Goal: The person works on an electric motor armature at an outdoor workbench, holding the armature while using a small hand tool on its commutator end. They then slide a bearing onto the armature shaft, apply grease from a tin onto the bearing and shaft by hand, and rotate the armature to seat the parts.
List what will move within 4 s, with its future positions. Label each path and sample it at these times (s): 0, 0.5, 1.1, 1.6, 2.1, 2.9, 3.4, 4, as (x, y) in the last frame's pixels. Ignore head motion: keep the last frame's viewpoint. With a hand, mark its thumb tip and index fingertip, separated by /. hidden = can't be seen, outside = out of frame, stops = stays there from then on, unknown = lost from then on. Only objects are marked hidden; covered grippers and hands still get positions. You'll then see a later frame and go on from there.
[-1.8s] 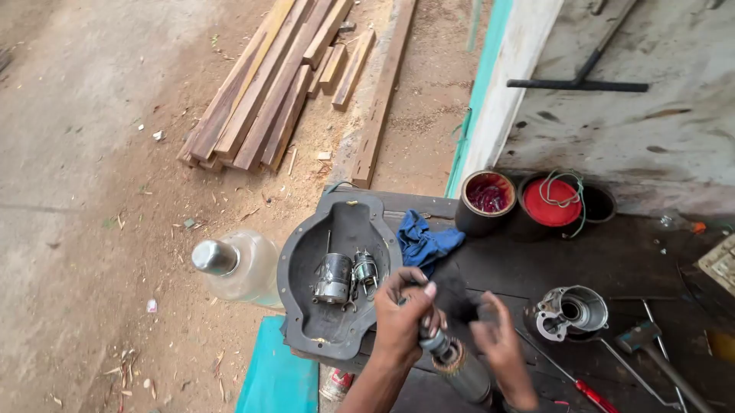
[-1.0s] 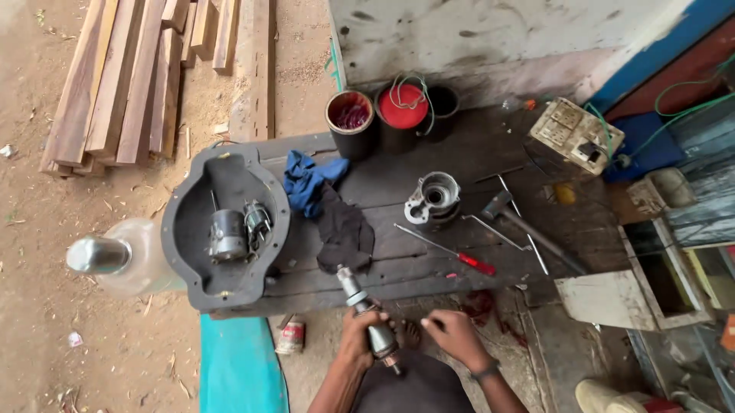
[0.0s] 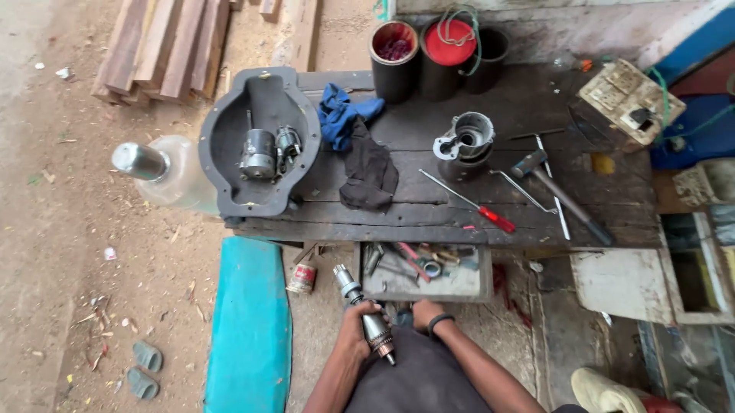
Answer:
motor armature with shaft and pinion: (366, 317) (363, 295) (318, 334) (320, 356) (338, 347) (334, 346) (333, 347) (330, 351)
wooden tool drawer: (425, 271) (422, 275) (421, 283) (421, 291) (420, 297) stops
red-handled pliers: (410, 259) (410, 259) (410, 259) (410, 259) (410, 259) (410, 259) (395, 297) (410, 305)
left hand: (376, 308)/(377, 306) (372, 288)/(373, 287) (321, 321)/(320, 320) (325, 342)/(327, 343) (345, 336)/(347, 336) (341, 334)/(342, 335) (340, 336)/(342, 337) (338, 341)/(339, 342)
right hand: (418, 322)/(418, 313) (416, 324)/(415, 322) (428, 321)/(428, 321) (424, 333)/(425, 336) (419, 358)/(423, 362) (421, 306)/(427, 266) (421, 363)/(417, 326) (411, 341)/(422, 320)

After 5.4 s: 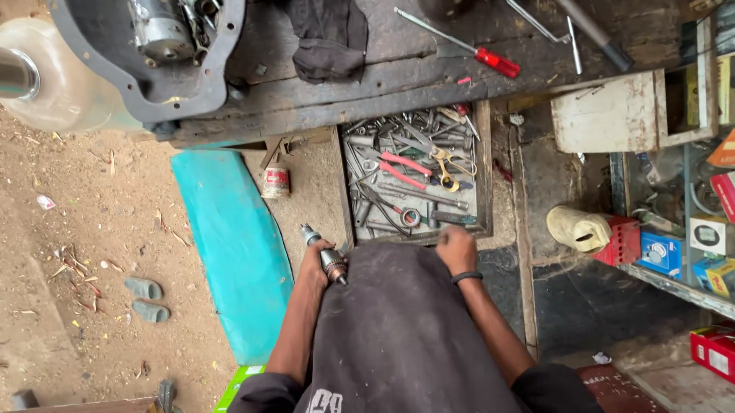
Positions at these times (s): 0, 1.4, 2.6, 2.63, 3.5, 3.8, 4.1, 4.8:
motor armature with shaft and pinion: (326, 256) (347, 307) (338, 296) (338, 294) (340, 278) (338, 252) (331, 216) (351, 143)
wooden tool drawer: (413, 174) (414, 195) (411, 178) (411, 175) (417, 168) (418, 161) (423, 148) (426, 125)
left hand: (331, 244)/(329, 244) (350, 295)/(350, 293) (335, 283)/(338, 282) (335, 281)/(338, 280) (334, 264)/(335, 262) (330, 238)/(331, 238) (328, 198)/(331, 199) (365, 144)/(360, 136)
right hand: (442, 236)/(441, 234) (450, 258)/(446, 256) (447, 237)/(443, 232) (446, 235)/(443, 230) (454, 205)/(447, 205) (456, 203)/(448, 205) (448, 187)/(439, 188) (462, 155)/(458, 153)

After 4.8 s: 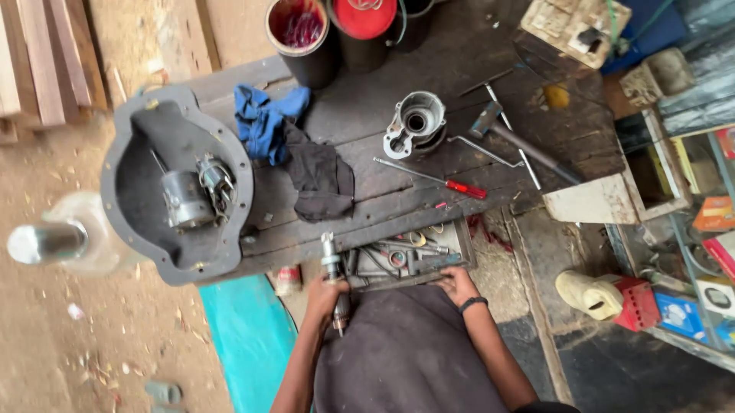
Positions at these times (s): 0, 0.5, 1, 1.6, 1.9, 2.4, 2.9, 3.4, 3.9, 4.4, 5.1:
motor armature with shaft and pinion: (335, 287) (343, 298) (331, 324) (338, 329) (333, 327) (342, 327) (350, 293) (356, 197) (366, 134) (375, 92) (368, 73)
wooden tool drawer: (402, 255) (404, 253) (398, 272) (398, 272) (398, 272) (398, 272) (398, 272) hidden hidden hidden hidden
green-handled knife: (440, 260) (440, 260) (440, 260) (434, 252) (430, 261) (423, 276) (481, 278) (526, 237) (514, 207) (512, 212) (503, 206)
left hand: (347, 287)/(344, 277) (353, 296)/(342, 286) (341, 323)/(335, 315) (348, 331)/(341, 321) (343, 337)/(337, 320) (353, 353)/(344, 310) (361, 296)/(360, 261) (373, 196)/(354, 161) (398, 117)/(360, 73) (419, 73)/(369, 10) (414, 61)/(369, 1)
right hand: (444, 267)/(442, 263) (455, 251)/(475, 241) (428, 284)/(426, 273) (424, 270)/(421, 260) (420, 280)/(421, 274) (436, 286)/(436, 275) (463, 286)/(458, 279) (506, 237)/(485, 223) (519, 213)/(505, 191) (526, 187)/(507, 188) (533, 193)/(501, 182)

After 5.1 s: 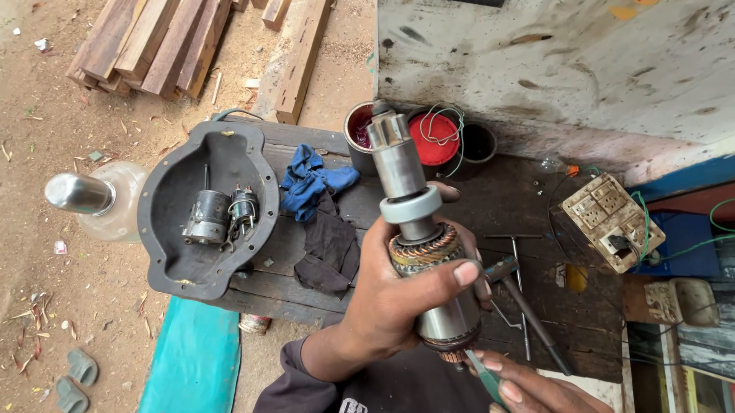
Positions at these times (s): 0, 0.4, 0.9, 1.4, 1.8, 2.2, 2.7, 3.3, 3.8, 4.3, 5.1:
motor armature with shaft and pinion: (425, 248) (429, 257) (447, 269) (452, 269) (457, 258) (413, 226) (352, 219) (386, 240) (389, 237) (387, 234) (403, 242)
green-handled knife: (488, 381) (492, 386) (498, 389) (496, 384) (496, 374) (500, 362) (506, 344) (492, 374) (484, 370) stops
left hand: (465, 269)/(450, 191) (470, 285)/(448, 208) (489, 306)/(476, 243) (490, 306)/(480, 239) (491, 289)/(488, 226) (441, 234)/(439, 178) (383, 231)/(374, 169) (417, 265)/(423, 187) (425, 252)/(421, 183) (418, 243)/(417, 179) (436, 273)/(440, 195)
right hand: (521, 385)/(495, 354) (516, 384)/(490, 369) (514, 387)/(494, 370) (513, 397)/(488, 366) (511, 375)/(487, 356) (508, 349)/(491, 332) (534, 345)/(510, 332) (513, 363)/(498, 355) (502, 377)/(485, 356) (502, 379)/(485, 349) (489, 387)/(479, 348)

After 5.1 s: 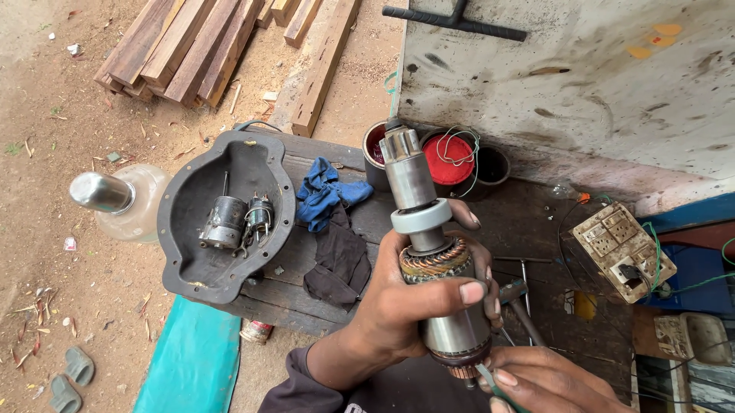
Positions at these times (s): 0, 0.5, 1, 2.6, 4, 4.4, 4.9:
motor armature with shaft and pinion: (435, 259) (439, 257) (462, 245) (359, 205) (422, 188) (434, 197) (440, 204)
green-handled knife: (498, 390) (495, 384) (520, 383) (566, 335) (520, 314) (510, 346) (492, 343)
left hand: (470, 291)/(471, 217) (473, 286)/(472, 214) (494, 274)/(492, 210) (370, 218)/(381, 165) (476, 215)/(432, 170) (488, 237)/(446, 180) (494, 244)/(452, 185)
right hand: (505, 409)/(497, 368) (483, 381)/(493, 357) (495, 351)/(497, 337) (543, 333)/(529, 315) (476, 294)/(481, 252) (502, 344)/(513, 313) (484, 347)/(493, 322)

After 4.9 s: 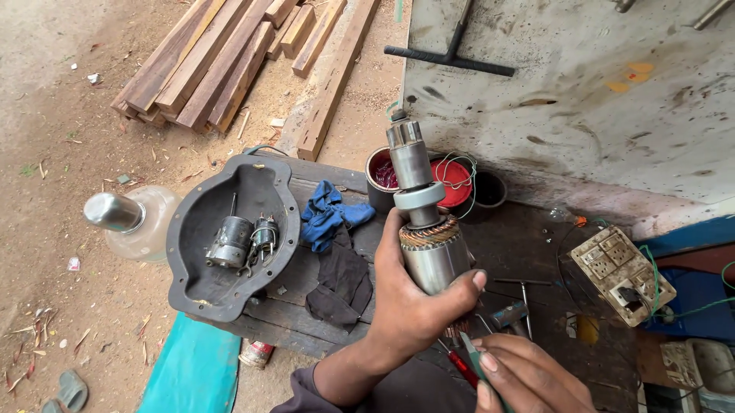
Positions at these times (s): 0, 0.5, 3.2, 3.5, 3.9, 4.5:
motor armature with shaft and pinion: (430, 235) (427, 237) (254, 302) (354, 275) (367, 271) (301, 240)
green-handled knife: (482, 372) (474, 364) (432, 313) (446, 372) (451, 373) (500, 352)
left hand: (480, 275)/(442, 217) (474, 272)/(437, 224) (310, 350)/(274, 259) (396, 343)/(377, 234) (408, 340)/(392, 236) (337, 292)/(329, 211)
right hand: (475, 376)/(483, 350) (473, 369)/(475, 347) (457, 328)/(446, 314) (458, 387)/(448, 356) (456, 383)/(450, 359) (491, 359)/(471, 333)

